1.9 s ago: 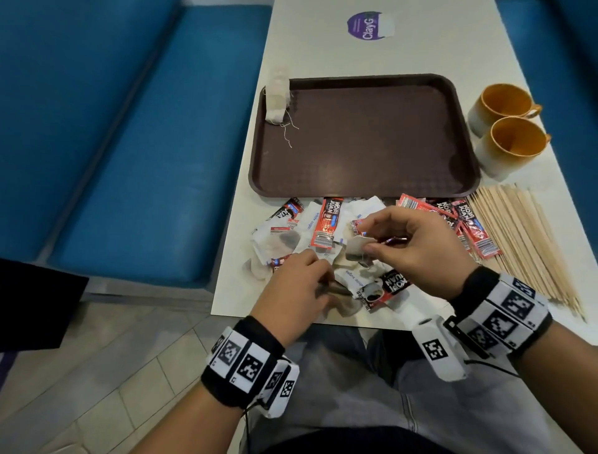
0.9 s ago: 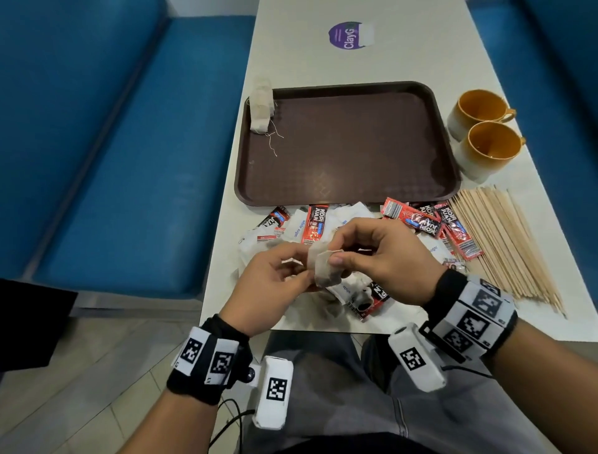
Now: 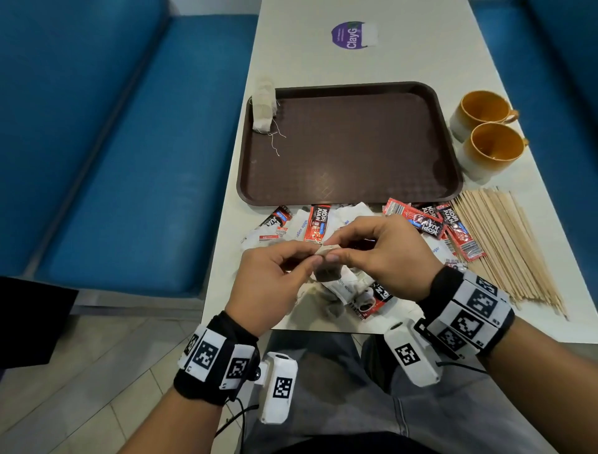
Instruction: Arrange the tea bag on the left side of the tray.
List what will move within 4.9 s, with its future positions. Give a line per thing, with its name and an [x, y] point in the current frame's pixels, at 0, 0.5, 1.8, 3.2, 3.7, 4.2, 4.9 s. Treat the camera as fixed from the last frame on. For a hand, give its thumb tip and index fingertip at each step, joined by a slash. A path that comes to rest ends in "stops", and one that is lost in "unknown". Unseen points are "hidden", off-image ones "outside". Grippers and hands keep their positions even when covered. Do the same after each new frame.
white tea bag with string: [328, 264] [339, 251] [331, 264] [255, 148] [259, 125] stops
left hand: [317, 259]/[321, 248] [270, 253]/[267, 239] [310, 253]/[319, 247] [249, 144]/[246, 138] [253, 120]/[250, 117] [256, 114]/[252, 113] [261, 142]/[250, 129]
right hand: [328, 257]/[326, 247] [343, 244]/[342, 239] [330, 253]/[341, 243] [345, 259]/[347, 249] [336, 247]/[332, 229] [341, 236]/[341, 234] [340, 219]/[341, 219]

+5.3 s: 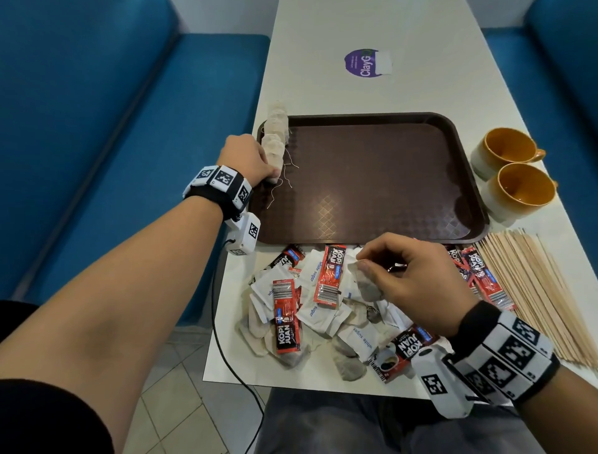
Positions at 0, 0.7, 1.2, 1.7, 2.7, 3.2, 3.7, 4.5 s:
white tea bag with string: [274, 154] [275, 162] [276, 168] stops
bunch of white tea bags: [367, 284] [376, 279] [377, 307] [309, 288] [305, 281] [326, 283] [354, 305] [374, 296]
left hand: [279, 172]/[268, 171] [297, 171]/[288, 173] [366, 317]/[363, 295] [301, 285]/[302, 288] [292, 270]/[300, 273] [314, 277]/[316, 272] [339, 289]/[346, 284] [335, 338]/[339, 326]
right hand: [362, 266]/[361, 263] [372, 268]/[370, 256] [379, 285]/[376, 283] [381, 302]/[376, 297] [390, 263]/[381, 265] [382, 279]/[373, 284] [360, 288]/[355, 278] [376, 289]/[377, 289]

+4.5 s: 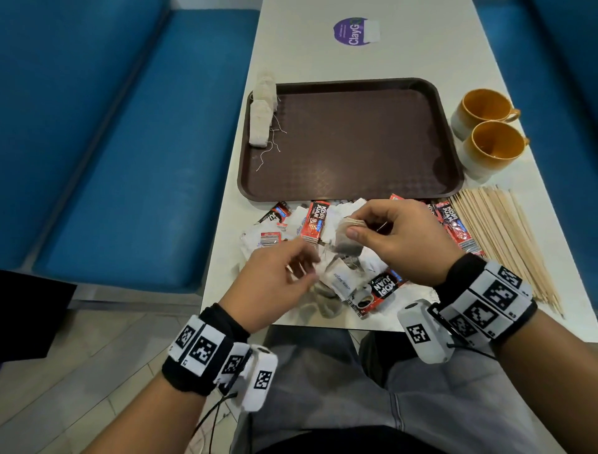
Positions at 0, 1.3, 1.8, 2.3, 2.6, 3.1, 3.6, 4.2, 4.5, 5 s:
bunch of white tea bags: [349, 237] [340, 262] [322, 253] [331, 255] [330, 246] [323, 247] [327, 253] [330, 239] [306, 233] [243, 153]
left hand: [315, 276]/[318, 264] [287, 269]/[302, 236] [305, 263]/[312, 237] [312, 244]/[320, 235] [295, 232]/[298, 231] [302, 234]/[307, 230] [310, 236]/[318, 231] [324, 254]/[321, 232] [297, 233]/[297, 225] [238, 153]/[233, 151]
right hand: [350, 230]/[351, 230] [341, 257]/[341, 254] [331, 246]/[331, 239] [333, 248]/[327, 243] [331, 245]/[333, 240] [325, 254]/[335, 243] [327, 246]/[332, 233] [329, 230]/[329, 215] [322, 234]/[324, 219] [342, 233]/[344, 229]

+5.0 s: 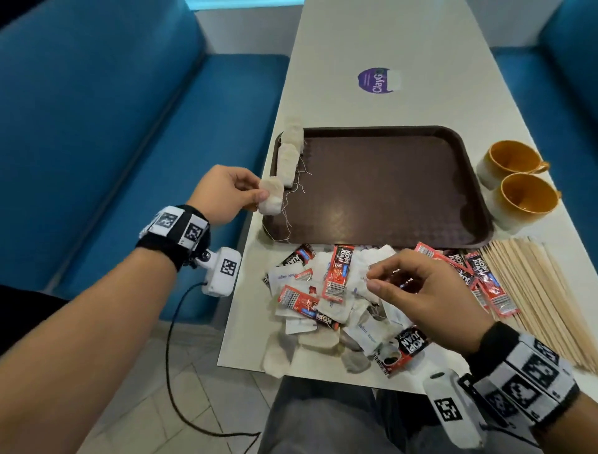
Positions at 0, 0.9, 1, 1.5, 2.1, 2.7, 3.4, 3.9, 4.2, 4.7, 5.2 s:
bunch of white tea bags: [271, 196] [285, 190] [285, 190] [285, 190] [285, 190] [285, 190] [284, 196] [284, 202] stops
left hand: [266, 195]/[262, 193] [275, 150]/[274, 145] [278, 137]/[276, 135] [290, 141]/[286, 140] [284, 152]/[278, 145] [284, 182]/[280, 171] [282, 197]/[276, 187] [278, 181]/[270, 175] [279, 151]/[276, 146] [285, 151]/[285, 148] [287, 154]/[286, 143]
right hand: [370, 286]/[373, 282] [372, 283]/[373, 277] [370, 283]/[372, 275] [350, 291]/[337, 260] [338, 203]/[337, 200] [287, 188]/[301, 189] [290, 198]/[297, 198] [297, 185]/[304, 185] [303, 172]/[304, 163] [303, 172]/[299, 162] [300, 176]/[294, 153]

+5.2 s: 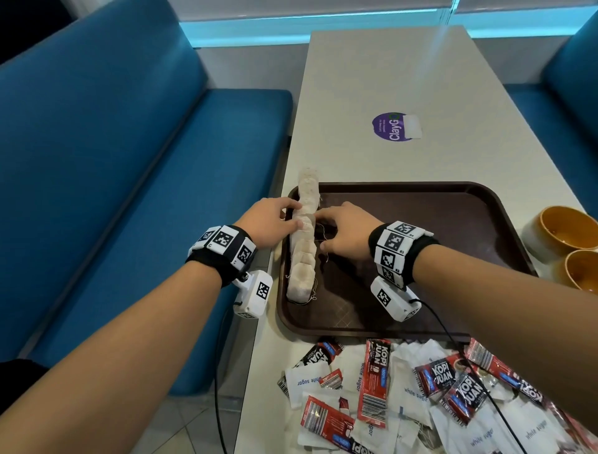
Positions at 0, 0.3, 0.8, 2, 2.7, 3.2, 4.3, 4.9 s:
white tea bag with string: [304, 234] [303, 234] [304, 234] [301, 240] [303, 246] [302, 241] stops
left hand: [303, 218]/[301, 203] [300, 216]/[299, 201] [299, 218]/[299, 204] [293, 249]/[292, 241] [286, 257]/[293, 247] [303, 269]/[297, 256] [295, 281]/[292, 281] [296, 285]/[290, 288]
right hand: [319, 245]/[311, 215] [320, 243]/[314, 215] [323, 242]/[318, 204] [315, 253]/[312, 250] [314, 258]/[310, 250] [317, 255]/[310, 243] [307, 262]/[313, 260] [306, 289]/[320, 290]

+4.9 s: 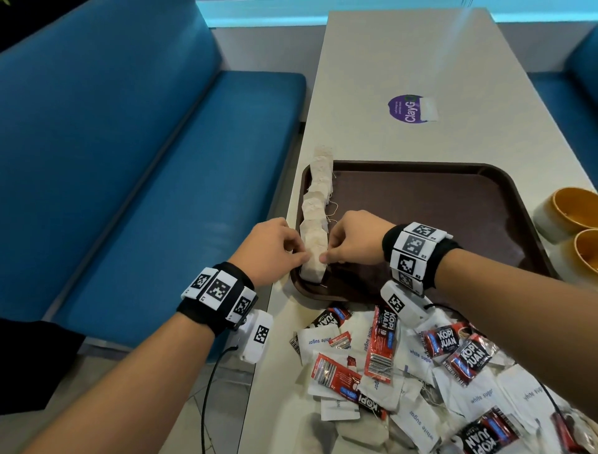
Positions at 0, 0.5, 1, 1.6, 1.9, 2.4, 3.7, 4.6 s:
left hand: [310, 254]/[304, 255] [298, 247]/[306, 242] [316, 257]/[318, 228] [304, 249]/[308, 223] [306, 244]/[312, 221] [300, 248]/[306, 233] [312, 225]/[305, 196] [315, 223]/[307, 193]
right hand: [319, 257]/[333, 259] [317, 261]/[332, 262] [329, 265]/[336, 271] [324, 260]/[333, 267] [329, 254]/[330, 252] [327, 270]/[334, 275] [329, 231]/[329, 213] [324, 222]/[329, 194]

